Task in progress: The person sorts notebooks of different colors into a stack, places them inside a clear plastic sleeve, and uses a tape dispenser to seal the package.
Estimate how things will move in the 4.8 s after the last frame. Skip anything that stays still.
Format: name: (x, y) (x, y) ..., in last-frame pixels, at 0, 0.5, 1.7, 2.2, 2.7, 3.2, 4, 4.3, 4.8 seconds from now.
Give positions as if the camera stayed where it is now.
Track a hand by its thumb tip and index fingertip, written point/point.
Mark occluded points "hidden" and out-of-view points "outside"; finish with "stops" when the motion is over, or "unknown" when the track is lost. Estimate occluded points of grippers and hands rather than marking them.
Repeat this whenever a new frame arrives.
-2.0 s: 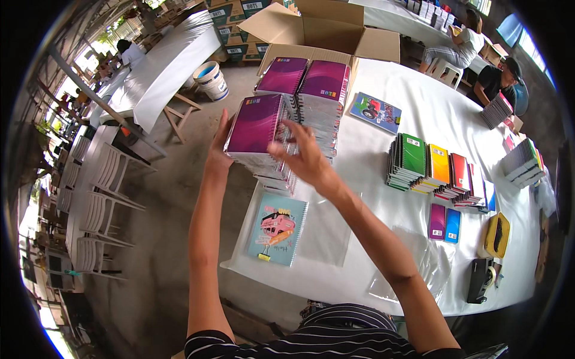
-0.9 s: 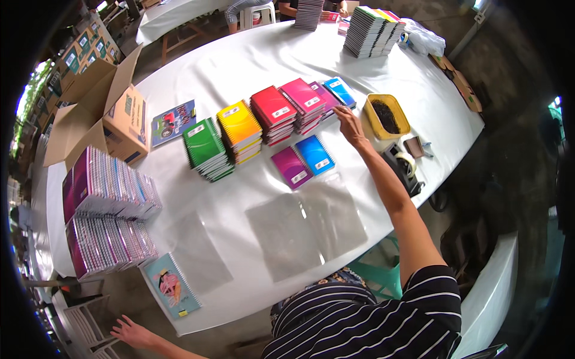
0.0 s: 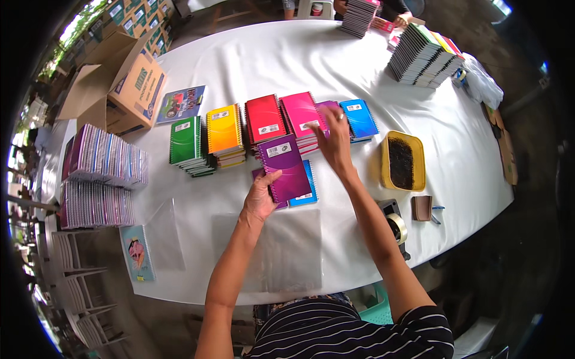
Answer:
purple spiral notebook: (284, 168) (262, 172) (217, 185) (226, 177) (192, 187) (189, 181) (210, 173) (233, 164) (233, 167)
pink spiral notebook: (303, 114) (279, 162) (238, 206) hidden hidden hidden hidden hidden hidden
red spiral notebook: (265, 118) (265, 118) (253, 198) (244, 200) (238, 203) (195, 197) hidden hidden hidden
yellow spiral notebook: (224, 128) (224, 128) (225, 126) (231, 126) (212, 201) (214, 202) (243, 212) (264, 204) (265, 205)
green spiral notebook: (184, 140) (184, 140) (184, 140) (184, 140) (184, 140) (190, 138) (222, 200) (244, 192) (244, 195)
pink spiral notebook: hidden (303, 114) (303, 114) (303, 114) (303, 114) (303, 114) (313, 113) (322, 111) (316, 111)
left hand: (278, 170)/(283, 159) (262, 163)/(274, 156) (218, 194)/(235, 187) (232, 200)/(244, 189) (187, 201)/(212, 189) (204, 212)/(207, 195) (212, 199)/(222, 191) (231, 187)/(244, 181) (231, 191)/(245, 184)
right hand: (309, 125)/(320, 113) (290, 154)/(297, 153) (226, 151)/(213, 136) (244, 145)/(226, 138) (208, 178)/(202, 182) (202, 161)/(191, 148) (323, 120)/(335, 122) (333, 103)/(339, 105) (325, 108)/(330, 104)

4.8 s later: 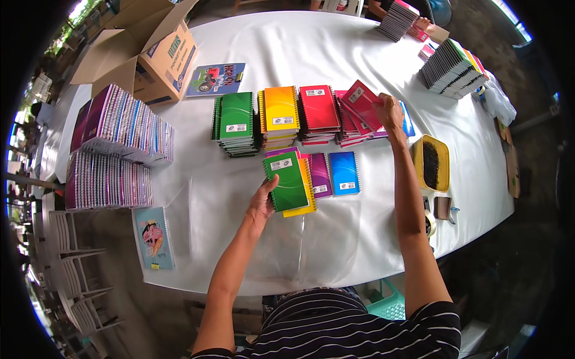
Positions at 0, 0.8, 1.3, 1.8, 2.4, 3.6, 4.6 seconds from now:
green spiral notebook: (287, 181) (267, 162) (248, 162) (246, 162) hidden hidden hidden
pink spiral notebook: (365, 106) (285, 187) hidden hidden hidden hidden hidden
red spiral notebook: (319, 108) (315, 108) (271, 185) (243, 175) hidden hidden hidden
yellow spiral notebook: (280, 108) (280, 108) (280, 106) (263, 192) (264, 202) hidden hidden
green spiral notebook: (236, 115) (236, 115) (236, 115) (236, 115) (280, 199) (315, 216) hidden
blue spiral notebook: (406, 119) (406, 119) (406, 119) (406, 119) (406, 119) (352, 226) (305, 248)
left hand: (275, 176)/(285, 170) (267, 177)/(282, 172) (248, 178)/(263, 169) (245, 183)/(260, 172) (240, 185)/(274, 177) (301, 203)/(327, 198) (305, 259)/(287, 208)
right hand: (371, 104)/(375, 101) (332, 126)/(321, 111) (291, 127)/(280, 116) (258, 155)/(259, 150) (265, 179)/(253, 179) (345, 206)/(332, 198) (302, 260)/(316, 225)

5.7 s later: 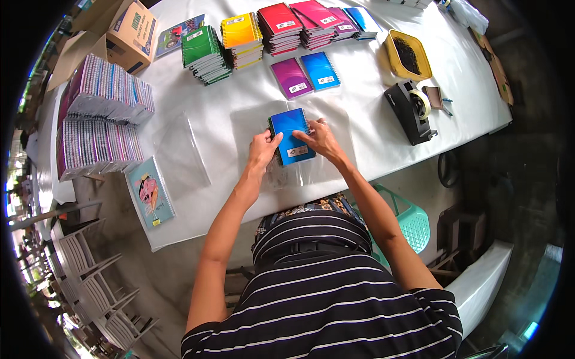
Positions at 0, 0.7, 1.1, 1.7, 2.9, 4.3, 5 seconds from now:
clear plastic sleeve: (293, 144) (291, 144) (296, 143) (305, 143) (297, 144) (299, 143) (293, 146)
left hand: (282, 135)/(280, 137) (245, 140)/(223, 123) (243, 138)/(216, 124) (282, 141)/(256, 123) (299, 139)/(285, 122) (295, 143)/(268, 127) (270, 184)/(260, 171)
right hand: (294, 134)/(304, 125) (340, 132)/(350, 130) (345, 137)/(357, 128) (354, 128)/(356, 125) (308, 146)/(303, 139) (310, 116)/(301, 110) (311, 148)/(299, 142)

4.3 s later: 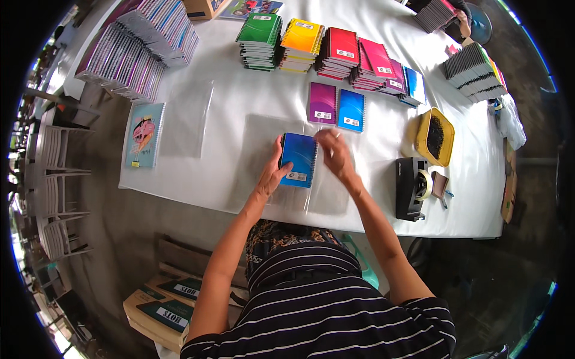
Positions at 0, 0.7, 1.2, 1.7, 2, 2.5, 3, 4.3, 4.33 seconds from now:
left hand: (294, 163)/(278, 135) (252, 186)/(249, 171) (277, 206)/(283, 186) (293, 127)/(296, 103) (281, 156)/(266, 133) (291, 154)/(305, 155) (288, 159)/(305, 158) (292, 156)/(337, 135) (291, 155)/(337, 134)
right hand: (320, 146)/(315, 137) (306, 175)/(298, 164) (277, 178)/(286, 171) (287, 169)/(289, 167) (287, 168)/(292, 168) (287, 168)/(289, 165) (313, 188)/(299, 176) (408, 201)/(410, 199) (413, 205)/(415, 203)

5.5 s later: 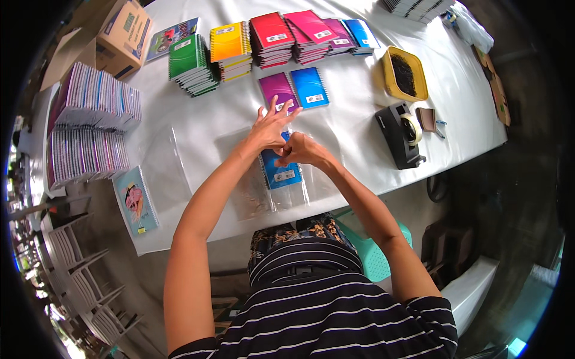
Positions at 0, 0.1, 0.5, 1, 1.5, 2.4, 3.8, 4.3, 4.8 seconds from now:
blue spiral notebook: (280, 162) (282, 163) (284, 163) (283, 169) (285, 155) (321, 156) (303, 157) stops
clear plastic sleeve: (283, 168) (283, 168) (285, 167) (280, 153) (280, 137) (276, 154) (384, 181) (395, 186) (395, 186)
clear plastic sleeve: hidden hidden hidden hidden hidden (317, 143) (304, 140) stops
left hand: (278, 151)/(300, 110) (280, 149)/(299, 109) (281, 154)/(298, 109) (270, 173)/(260, 154) (255, 152)/(241, 129) (231, 177)/(232, 161) (341, 151)/(367, 128) (357, 142)/(363, 124) (347, 161)/(340, 132)
right hand: (280, 165)/(288, 159) (279, 163)/(287, 157) (281, 165)/(299, 154) (286, 169)/(296, 141) (289, 150)/(295, 125) (326, 147)/(325, 141) (404, 187)/(403, 182) (408, 190)/(403, 183) (409, 187)/(404, 180)

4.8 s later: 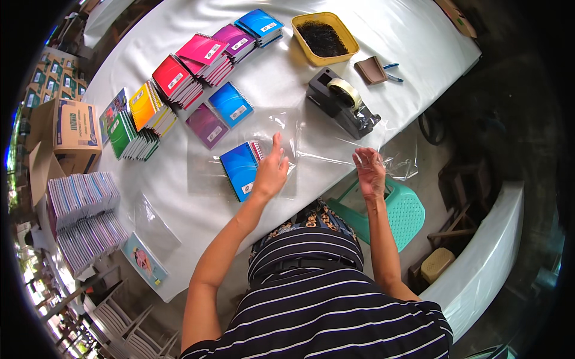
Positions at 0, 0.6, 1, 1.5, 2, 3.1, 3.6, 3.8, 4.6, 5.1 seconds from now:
clear plastic sleeve: (359, 159) (356, 157) (371, 149) (370, 140) (290, 162) (153, 265) (140, 278) (138, 277) (150, 290) (137, 275)
left hand: (292, 158)/(274, 132) (280, 163)/(275, 143) (261, 167)/(255, 149) (301, 155)/(296, 142) (231, 186)/(248, 175) (155, 279)/(165, 257) (161, 284)/(151, 265) (156, 288)/(140, 272) (140, 289)/(155, 275) (117, 283)/(126, 257)
right hand: (376, 154)/(368, 148) (373, 153)/(366, 147) (386, 148)/(382, 142) (393, 140)/(386, 130) (347, 132)/(366, 81) (158, 255)/(154, 259) (156, 275)/(153, 274) (151, 273)/(147, 275) (151, 275)/(140, 279) (149, 277)/(127, 278)

